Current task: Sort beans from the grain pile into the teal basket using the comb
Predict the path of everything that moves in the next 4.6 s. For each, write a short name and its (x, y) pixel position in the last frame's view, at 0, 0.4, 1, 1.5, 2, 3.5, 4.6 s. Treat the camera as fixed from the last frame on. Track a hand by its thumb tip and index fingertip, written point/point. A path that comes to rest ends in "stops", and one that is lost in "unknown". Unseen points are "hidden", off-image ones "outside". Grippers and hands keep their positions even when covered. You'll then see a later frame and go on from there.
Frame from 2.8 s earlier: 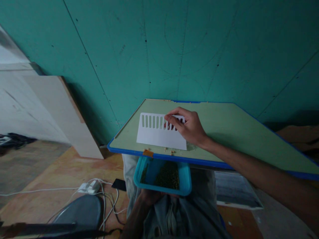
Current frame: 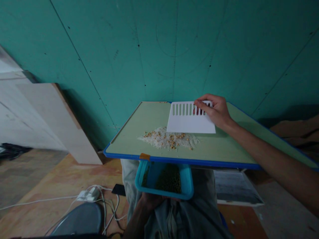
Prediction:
white slotted plastic comb: (191, 118) (191, 121) (190, 124) (194, 122) (194, 125) (176, 131) (175, 135)
left hand: (157, 176)/(167, 169) (158, 176)/(167, 169) (157, 177)/(163, 177) (158, 177)/(165, 172) (157, 176)/(165, 170) unknown
right hand: (194, 103)/(195, 105) (192, 106)/(194, 108) (191, 107)/(193, 110) (194, 105)/(196, 108) (194, 106)/(196, 109) (181, 118)/(182, 119) (180, 121)/(180, 121)

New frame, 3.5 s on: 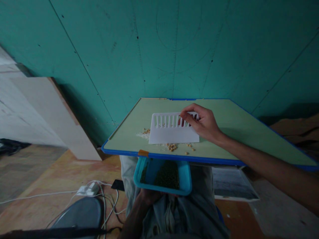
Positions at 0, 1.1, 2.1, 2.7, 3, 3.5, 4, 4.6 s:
white slotted plastic comb: (174, 128) (174, 132) (173, 134) (173, 134) (173, 134) (172, 135) (174, 129) (172, 133)
teal plastic basket: hidden (168, 174) (175, 177) stops

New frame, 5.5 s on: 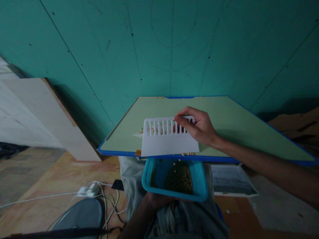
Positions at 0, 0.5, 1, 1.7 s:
white slotted plastic comb: (170, 136) (170, 138) (169, 135) (175, 119)
teal plastic basket: (174, 178) (174, 178) (174, 178) (169, 174)
left hand: (164, 171)/(177, 173) (163, 170)/(177, 170) (161, 169)/(176, 169) (157, 168)/(171, 163)
right hand: (175, 120)/(176, 120) (175, 121)/(176, 122) (174, 120)/(174, 121) (183, 105)/(183, 107)

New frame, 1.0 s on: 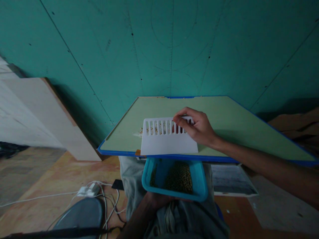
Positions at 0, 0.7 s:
white slotted plastic comb: (169, 135) (175, 119)
teal plastic basket: (174, 178) (169, 174)
left hand: (161, 169)/(176, 169) (157, 168)/(171, 163)
right hand: (174, 120)/(174, 121) (183, 105)/(183, 107)

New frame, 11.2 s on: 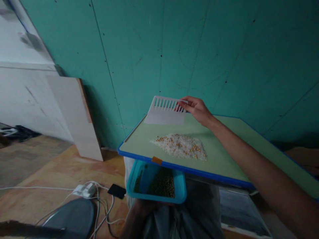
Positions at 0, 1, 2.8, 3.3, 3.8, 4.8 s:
white slotted plastic comb: (167, 111) (155, 130) (175, 124) (175, 125) (174, 125) (172, 128)
right hand: (180, 103)/(178, 103) (164, 116)/(164, 119) (176, 109)/(174, 110) (177, 109)/(174, 110) (175, 109)/(173, 110) (173, 111)/(170, 112)

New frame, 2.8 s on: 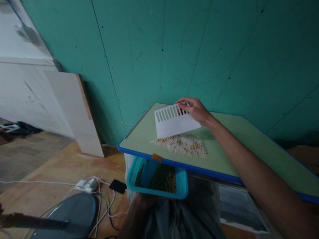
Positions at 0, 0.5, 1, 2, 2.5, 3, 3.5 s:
white slotted plastic comb: (176, 121) (176, 122) (175, 121) (173, 125) (171, 127) (171, 129) (171, 130)
right hand: (178, 105)/(175, 106) (178, 105)/(175, 106) (177, 105)/(174, 106) (174, 107)/(171, 108) (173, 108)/(170, 109) stops

